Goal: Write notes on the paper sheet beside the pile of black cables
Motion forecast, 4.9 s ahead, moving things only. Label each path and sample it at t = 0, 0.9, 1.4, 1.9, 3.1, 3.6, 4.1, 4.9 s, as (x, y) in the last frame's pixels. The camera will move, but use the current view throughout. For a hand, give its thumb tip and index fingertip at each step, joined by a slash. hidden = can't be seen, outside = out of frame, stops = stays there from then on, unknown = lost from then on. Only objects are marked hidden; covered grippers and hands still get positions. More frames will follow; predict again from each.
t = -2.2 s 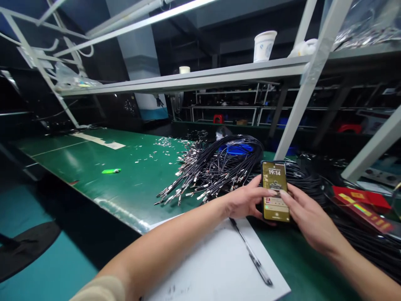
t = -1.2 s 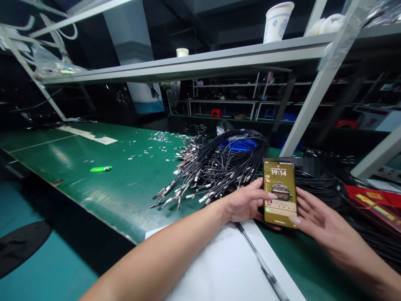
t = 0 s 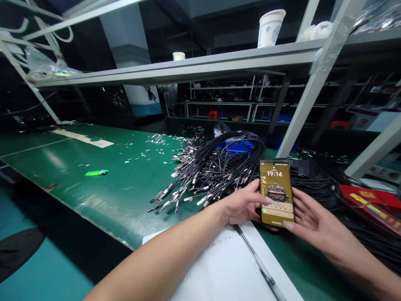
left hand: (276, 206)/(279, 181) (275, 208)/(278, 182) (274, 209)/(278, 182) (272, 212)/(278, 183) stops

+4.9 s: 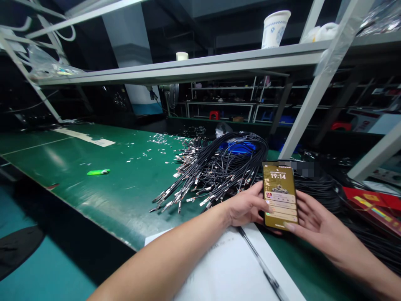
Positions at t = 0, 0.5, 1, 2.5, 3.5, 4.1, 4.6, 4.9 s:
right hand: (287, 220)/(288, 191) (286, 220)/(287, 191) (287, 220)/(288, 192) (290, 212)/(288, 192) (284, 223)/(289, 188) (285, 217)/(286, 187) stops

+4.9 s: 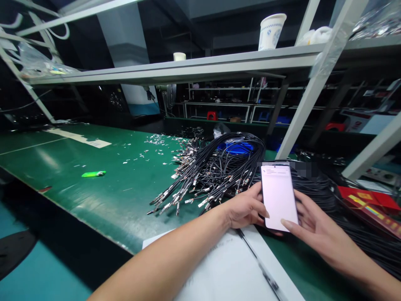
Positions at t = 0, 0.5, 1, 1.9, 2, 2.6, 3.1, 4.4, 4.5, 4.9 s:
smartphone: (279, 198) (279, 199) (279, 199) (284, 206) stops
left hand: (271, 222)/(281, 184) (271, 222)/(281, 184) (272, 223)/(281, 186) (274, 228)/(286, 191) (274, 228)/(285, 190) (273, 227)/(284, 189) (274, 228)/(286, 188) (274, 230)/(287, 188) (274, 230)/(287, 188) (275, 230)/(287, 191)
right hand: (285, 218)/(285, 189) (286, 218)/(286, 191) (284, 217)/(284, 190) (289, 207)/(283, 196) (286, 211)/(283, 196) (284, 213)/(281, 196) (287, 210)/(282, 196) unknown

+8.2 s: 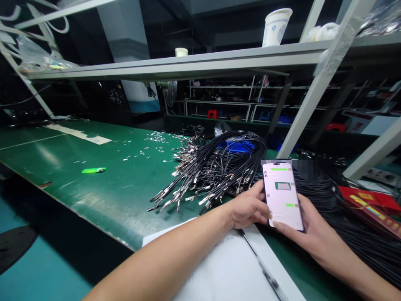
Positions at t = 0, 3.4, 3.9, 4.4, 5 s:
black and clear pen: (259, 262) (259, 262) (259, 262) (250, 248) (235, 251)
left hand: (275, 221)/(281, 181) (171, 150)/(177, 144) (126, 173)/(124, 173) stops

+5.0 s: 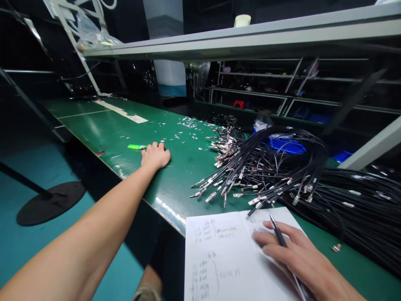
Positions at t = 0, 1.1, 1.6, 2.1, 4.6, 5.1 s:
black and clear pen: (288, 258) hidden (308, 269) (325, 271) hidden hidden

